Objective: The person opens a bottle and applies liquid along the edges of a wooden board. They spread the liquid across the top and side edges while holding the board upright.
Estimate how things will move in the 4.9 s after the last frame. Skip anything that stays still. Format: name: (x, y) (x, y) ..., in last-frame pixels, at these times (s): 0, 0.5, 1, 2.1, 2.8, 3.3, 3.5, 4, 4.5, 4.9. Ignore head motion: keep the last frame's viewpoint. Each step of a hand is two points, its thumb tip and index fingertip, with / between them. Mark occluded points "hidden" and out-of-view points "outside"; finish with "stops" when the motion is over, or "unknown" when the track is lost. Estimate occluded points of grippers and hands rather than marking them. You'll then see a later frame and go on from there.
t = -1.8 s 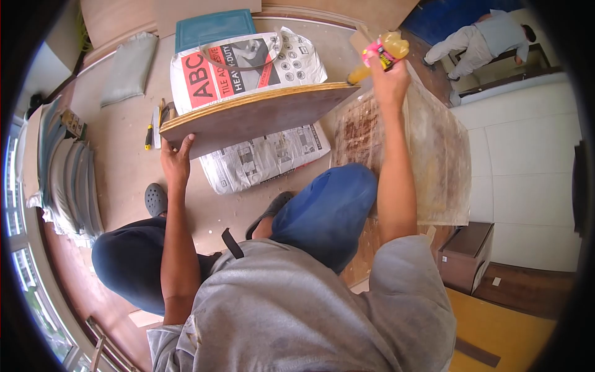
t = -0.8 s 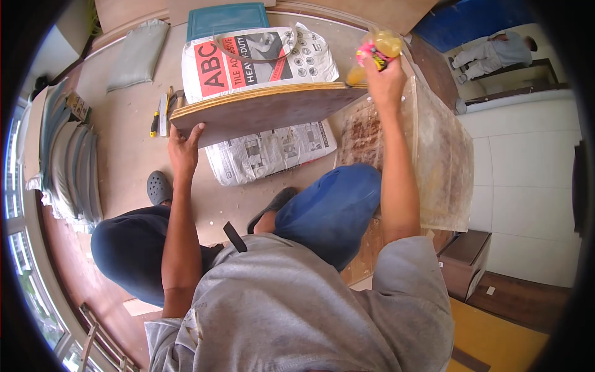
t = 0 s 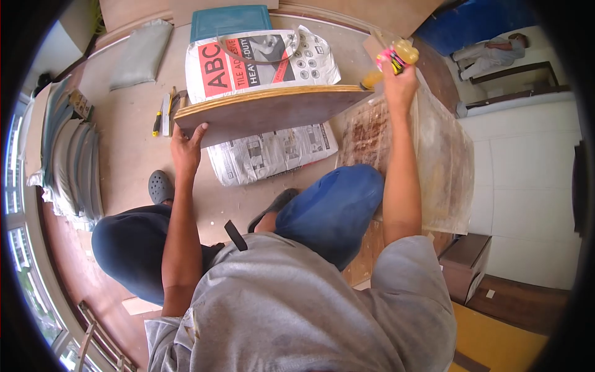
plastic bottle of yellow glue with pink label: (392, 61) (391, 66) (368, 66) (409, 72) (396, 67) (332, 59) (373, 60) (381, 64) (361, 58) (358, 62)
right hand: (381, 55)/(394, 52) (377, 57)/(390, 53) (360, 60)/(374, 55) (398, 62)/(410, 62) (383, 58)/(395, 58) (321, 57)/(336, 47) (356, 51)/(370, 47) (369, 55)/(381, 52) (351, 51)/(364, 48) (340, 53)/(353, 47)

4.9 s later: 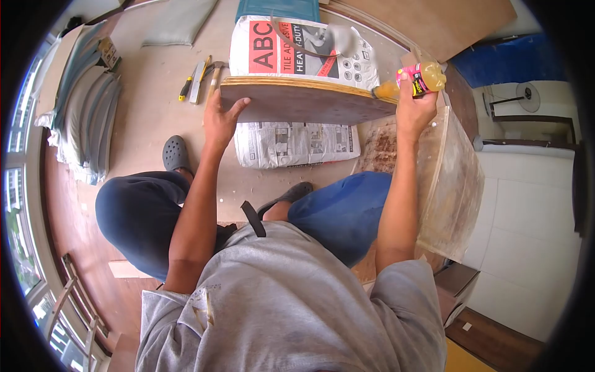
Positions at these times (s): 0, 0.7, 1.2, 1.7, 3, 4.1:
plastic bottle of yellow glue with pink label: (415, 81) (301, 45) (244, 41) (220, 41) (230, 40) (214, 39)
dark brown plywood board: (309, 100) (296, 101) (285, 101) stops
right hand: (401, 68)/(413, 66) (281, 48)/(300, 34) (223, 49)/(241, 29) (203, 52)/(220, 31) (209, 47)/(228, 28) (197, 51)/(216, 29)

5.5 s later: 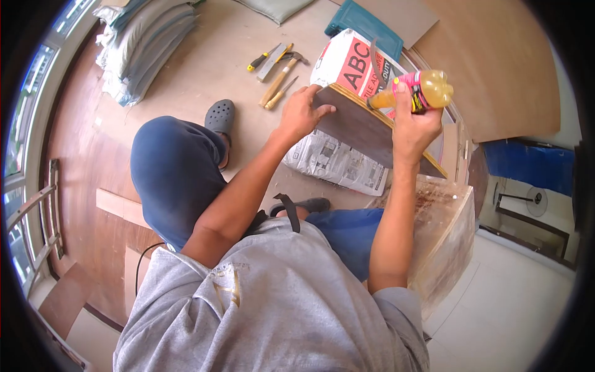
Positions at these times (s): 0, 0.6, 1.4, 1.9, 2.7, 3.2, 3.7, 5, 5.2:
plastic bottle of yellow glue with pink label: (416, 92) (448, 128) (430, 107) (410, 88) (396, 75) (377, 61) (391, 68) (464, 161) (471, 171)
dark brown plywood board: (372, 129) (377, 133) (380, 133) (373, 129) (367, 128) (360, 125) (388, 143) (381, 138) (378, 138)
right hand: (400, 76)/(414, 72) (436, 113)/(448, 114) (424, 101)/(438, 100) (401, 85)/(418, 80) (380, 66)/(398, 61) (362, 56)/(384, 50) (375, 67)/(397, 62) (464, 152)/(473, 155) (470, 158)/(478, 163)

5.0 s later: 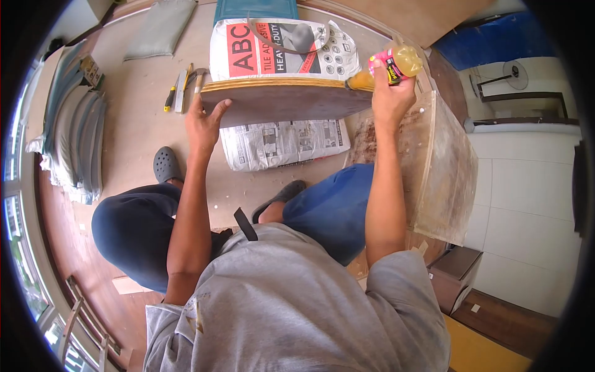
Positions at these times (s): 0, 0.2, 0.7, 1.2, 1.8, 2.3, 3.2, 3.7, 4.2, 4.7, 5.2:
plastic bottle of yellow glue with pink label: (390, 68) (408, 74) (404, 73) (421, 77) (428, 81) (441, 86) (445, 88) (430, 80) (441, 80) (423, 69) (428, 76)
right hand: (383, 59)/(398, 56) (397, 61)/(411, 61) (406, 62)/(420, 61) (413, 67)/(425, 68) (425, 74)/(435, 75) (429, 75)/(439, 77) (438, 77)/(447, 81) (425, 72)/(435, 76) (435, 71)/(443, 73) (419, 62)/(429, 61) (420, 70)/(430, 72)

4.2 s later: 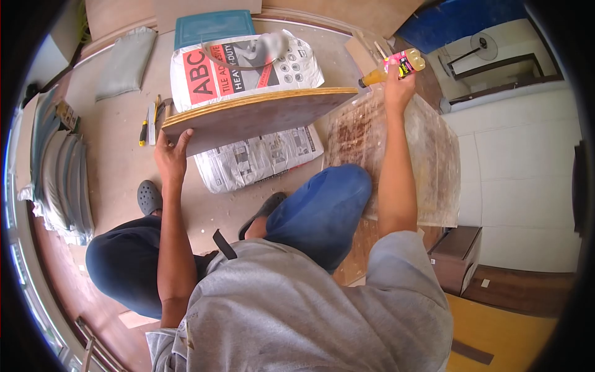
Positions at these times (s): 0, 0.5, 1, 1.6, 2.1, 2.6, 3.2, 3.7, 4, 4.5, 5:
plastic bottle of yellow glue with pink label: (397, 66) (374, 59) (381, 65) (377, 69) (358, 69) (312, 65) (311, 65) (367, 68) (393, 72) (393, 69) (309, 63)
dark brown plywood board: (258, 115) (257, 117) (257, 116) (253, 119) (249, 117) (239, 118) (240, 118) (249, 119) (254, 119) (255, 118) (238, 120)
right hand: (388, 58)/(399, 58) (368, 52)/(380, 49) (371, 60)/(384, 60) (368, 61)/(380, 60) (343, 60)/(357, 57) (293, 60)/(306, 53) (294, 57)/(308, 50) (356, 60)/(369, 58) (385, 65)/(397, 67) (388, 63)/(400, 64) (294, 57)/(308, 49)

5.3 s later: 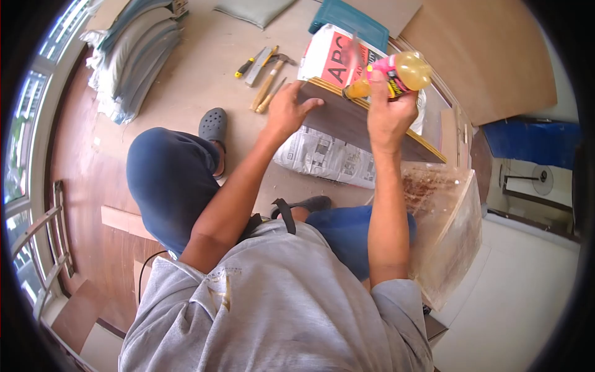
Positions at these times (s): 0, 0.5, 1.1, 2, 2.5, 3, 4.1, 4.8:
plastic bottle of yellow glue with pink label: (391, 76) (360, 50) (393, 69) (477, 159) (478, 163) (486, 160) (479, 193) (485, 203)
dark brown plywood board: (358, 122) (353, 119) (360, 119) (365, 126) (367, 128) (369, 122) (396, 161) (396, 161)
left hand: (322, 100)/(306, 83) (322, 100)/(304, 81) (324, 97)/(306, 84) (323, 97)/(309, 82) (324, 98)/(311, 82) (322, 91)/(307, 81) (398, 233)/(402, 224) (344, 123)/(322, 120)
right hand: (375, 69)/(393, 65) (340, 47)/(360, 40) (377, 63)/(395, 58) (477, 149)/(482, 156) (477, 152)/(481, 157) (490, 154)/(487, 151) (487, 192)/(483, 186) (493, 209)/(488, 198)

